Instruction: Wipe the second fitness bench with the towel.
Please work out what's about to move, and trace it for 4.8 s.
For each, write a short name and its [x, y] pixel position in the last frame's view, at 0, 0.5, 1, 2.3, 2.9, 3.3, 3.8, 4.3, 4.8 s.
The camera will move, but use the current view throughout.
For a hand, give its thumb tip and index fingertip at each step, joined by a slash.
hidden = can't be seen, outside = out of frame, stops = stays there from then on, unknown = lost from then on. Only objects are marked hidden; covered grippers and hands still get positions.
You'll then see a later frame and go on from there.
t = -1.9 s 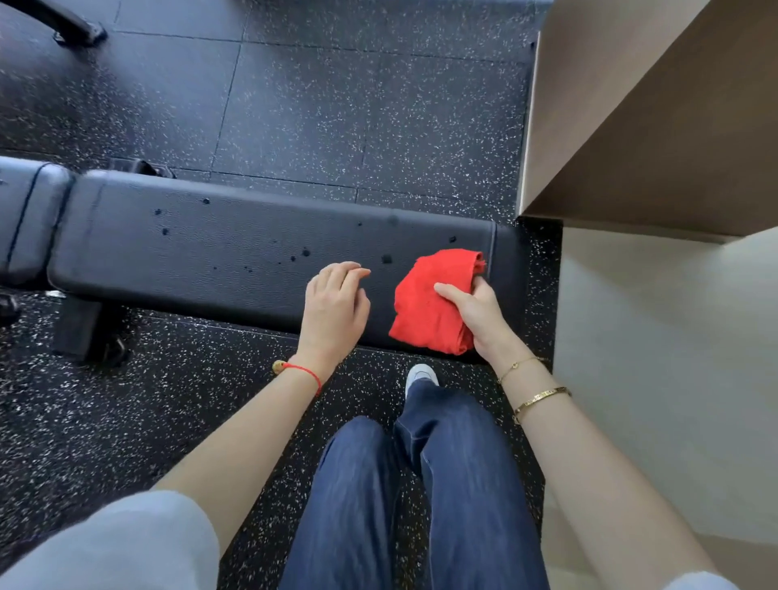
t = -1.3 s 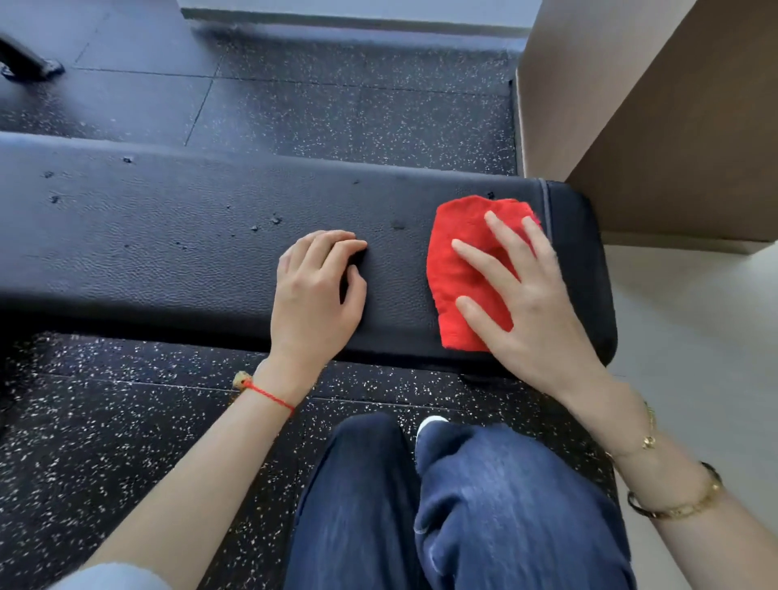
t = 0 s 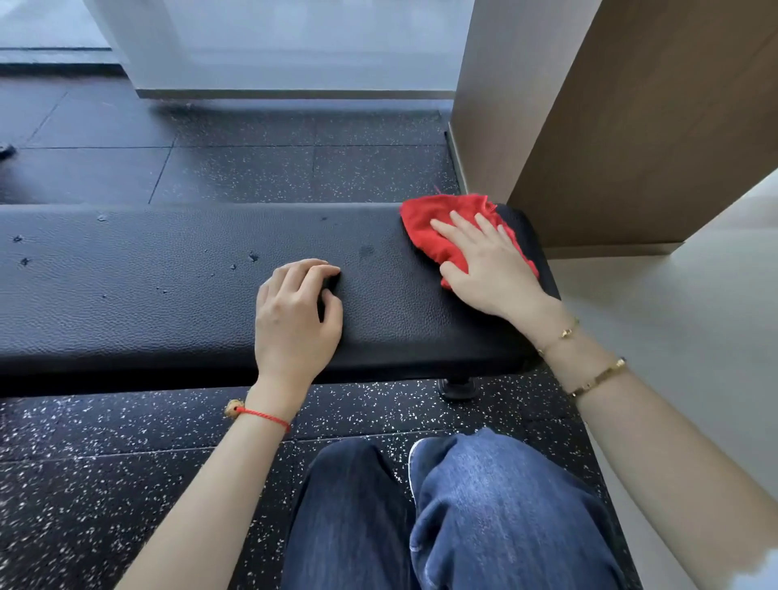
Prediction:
red towel: [464, 240] [436, 229] [433, 228] [422, 253] [434, 291] [447, 256] [490, 232] [498, 241] [462, 296]
right hand: [445, 263]/[434, 219] [419, 247]/[405, 207] [416, 251]/[400, 211] [390, 287]/[382, 236] [406, 333]/[387, 274] [403, 278]/[393, 231] [453, 238]/[451, 199] [467, 258]/[467, 214] [441, 336]/[423, 280]

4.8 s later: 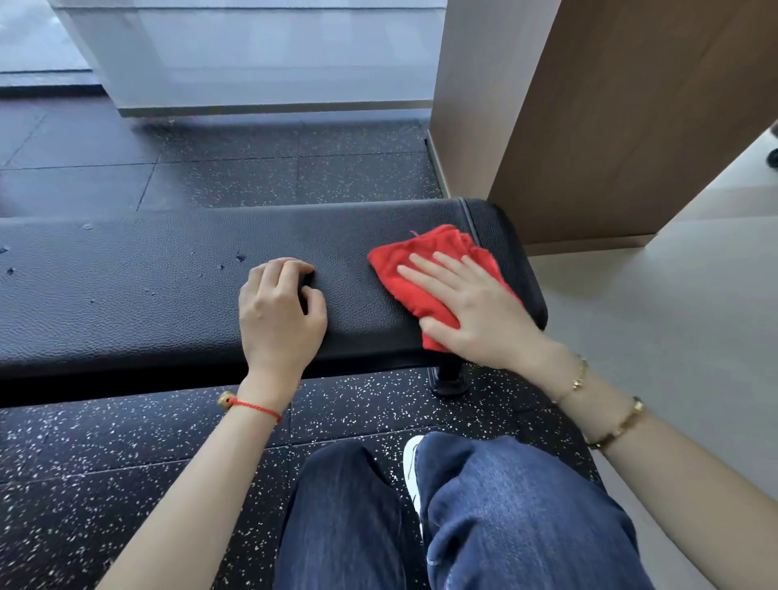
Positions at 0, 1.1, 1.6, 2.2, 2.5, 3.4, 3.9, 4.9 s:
red towel: [442, 282] [393, 265] [344, 230] [262, 234] [281, 247] [219, 243] [226, 252] [147, 247]
left hand: [304, 292]/[306, 275] [303, 292]/[306, 276] [200, 282]/[213, 262] [112, 293]/[130, 285] [107, 293]/[130, 285] [108, 296]/[128, 289] [105, 297]/[119, 284] outside
right hand: [424, 321]/[404, 269] [359, 299]/[343, 246] [309, 249]/[305, 203] [226, 257]/[211, 215] [259, 271]/[237, 230] [183, 272]/[165, 228] [195, 291]/[166, 242] [93, 264]/[98, 221]

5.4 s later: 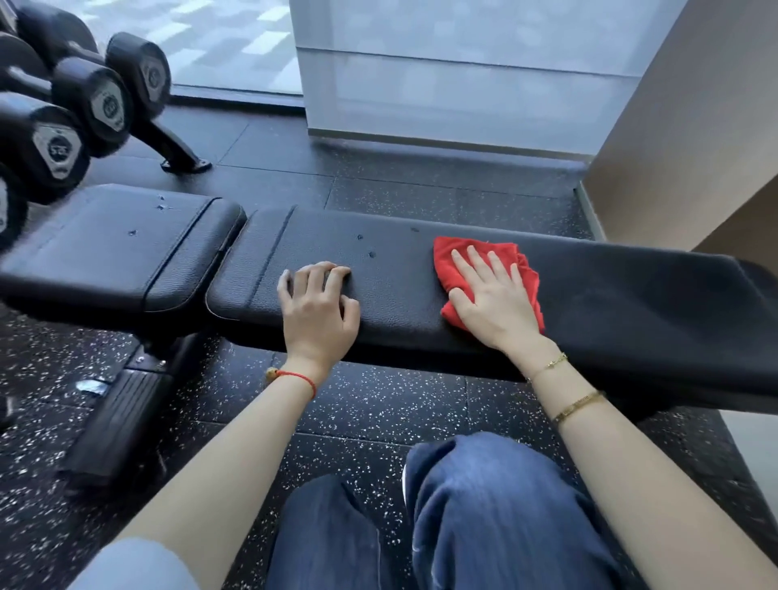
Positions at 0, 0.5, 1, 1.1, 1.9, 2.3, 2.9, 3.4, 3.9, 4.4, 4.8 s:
red towel: [487, 283] [462, 279] [469, 284] [490, 289] [591, 299] [500, 286] [516, 277] [481, 249] [456, 240] [441, 247] [415, 254]
left hand: [342, 298]/[341, 276] [340, 295]/[340, 272] [339, 295]/[340, 271] [339, 297]/[340, 272] [374, 297]/[372, 278] [375, 296]/[373, 278] [375, 299]/[373, 279] [344, 289]/[337, 269] stops
right hand: [455, 287]/[457, 250] [433, 289]/[431, 247] [437, 295]/[435, 252] [456, 300]/[455, 258] [556, 303]/[560, 266] [466, 298]/[466, 256] [480, 279]/[482, 243] [448, 250]/[449, 221] [423, 239]/[423, 211] [411, 249]/[407, 219] [394, 267]/[381, 233]

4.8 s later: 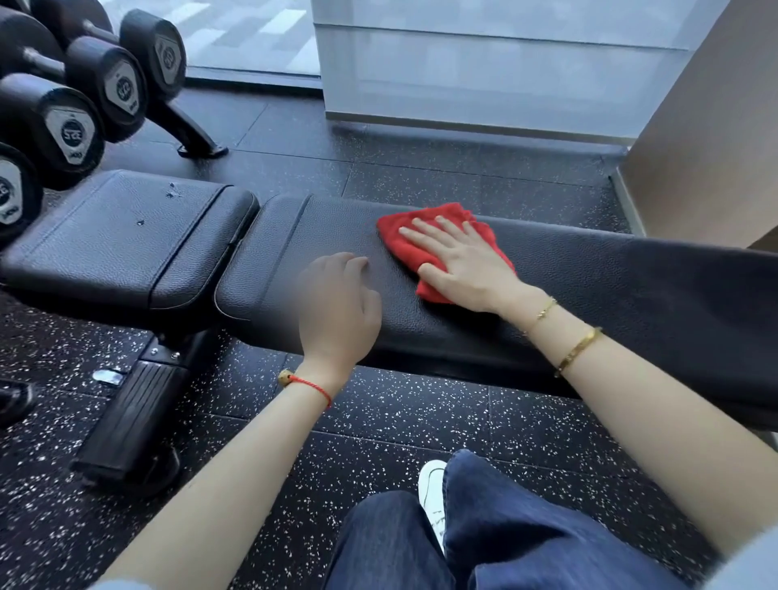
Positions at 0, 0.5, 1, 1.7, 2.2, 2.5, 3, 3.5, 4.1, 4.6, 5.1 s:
red towel: [442, 251] [464, 286] [496, 311] [527, 302] [528, 298] [597, 277] [662, 310] [615, 312] [558, 296] [487, 258] [497, 253]
left hand: [360, 290]/[357, 265] [361, 290]/[359, 266] [370, 289]/[358, 266] [386, 305]/[378, 276] [440, 281]/[437, 264] [455, 290]/[454, 271] [454, 294]/[454, 273] [453, 293]/[454, 273] [450, 293]/[450, 274] [366, 284]/[370, 268] [368, 285]/[372, 269]
right hand: [419, 264]/[405, 227] [435, 309]/[419, 262] [461, 336]/[448, 280] [493, 318]/[486, 269] [491, 315]/[486, 264] [554, 272]/[561, 236] [621, 306]/[625, 266] [576, 321]/[574, 272] [524, 309]/[515, 262] [450, 264]/[447, 227] [459, 252]/[457, 219]

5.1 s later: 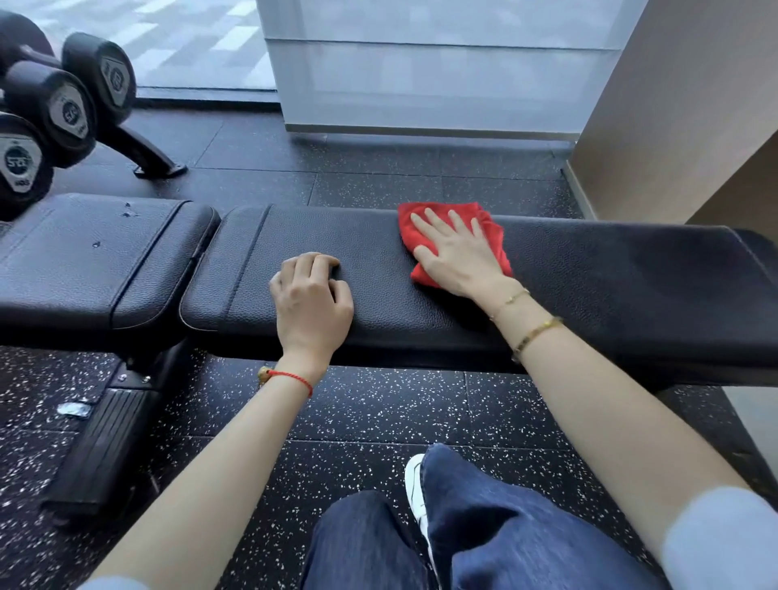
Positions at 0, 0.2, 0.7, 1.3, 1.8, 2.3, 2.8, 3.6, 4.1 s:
red towel: [453, 244] [404, 260] [450, 236] [483, 246] [562, 290] [484, 277] [422, 246] [409, 275] [273, 241]
left hand: [332, 285]/[335, 270] [331, 285]/[335, 269] [329, 282]/[334, 269] [331, 283]/[335, 270] [333, 280]/[338, 270] [358, 276]/[364, 267] [287, 294]/[289, 275] [290, 295]/[283, 278] [215, 277]/[213, 264]
right hand: [417, 247]/[414, 215] [370, 275]/[361, 236] [413, 237]/[411, 208] [444, 247]/[445, 216] [527, 297]/[523, 257] [450, 296]/[440, 250] [386, 250]/[380, 220] [376, 287]/[362, 250] [251, 255]/[225, 237]

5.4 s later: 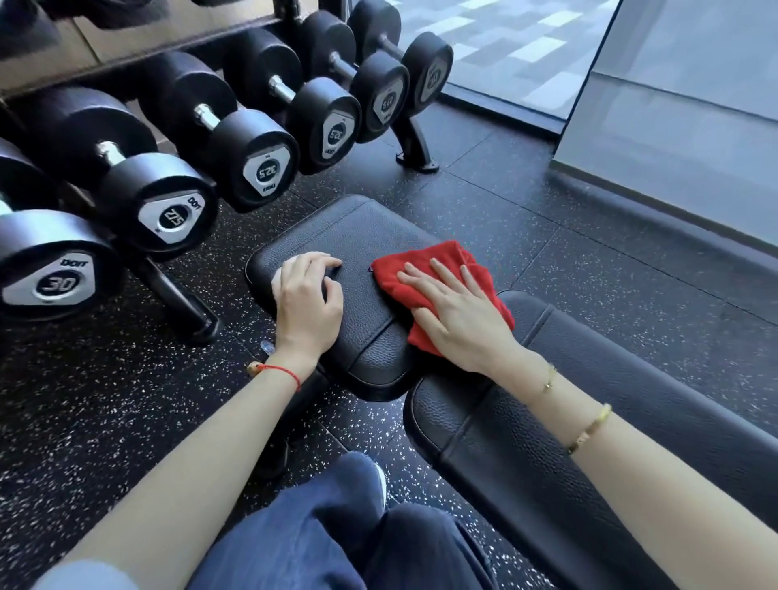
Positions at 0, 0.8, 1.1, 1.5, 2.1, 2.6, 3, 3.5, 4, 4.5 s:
red towel: [440, 296] [406, 254] [420, 286] [404, 260] [354, 238] [421, 286] [520, 355] [511, 383] [530, 368] [612, 383]
left hand: [328, 284]/[339, 268] [322, 285]/[327, 266] [322, 285]/[319, 262] [320, 286]/[318, 260] [284, 271]/[286, 250] [325, 300]/[329, 276] [391, 316]/[399, 296] [403, 327]/[411, 307] [404, 331]/[413, 308] [485, 378]/[485, 345]
right hand: [415, 305]/[400, 271] [371, 254]/[366, 224] [390, 298]/[378, 258] [370, 267]/[360, 233] [321, 246]/[310, 219] [389, 291]/[376, 260] [488, 363]/[479, 317] [467, 405]/[461, 349] [485, 383]/[480, 330] [557, 378]/[564, 326]

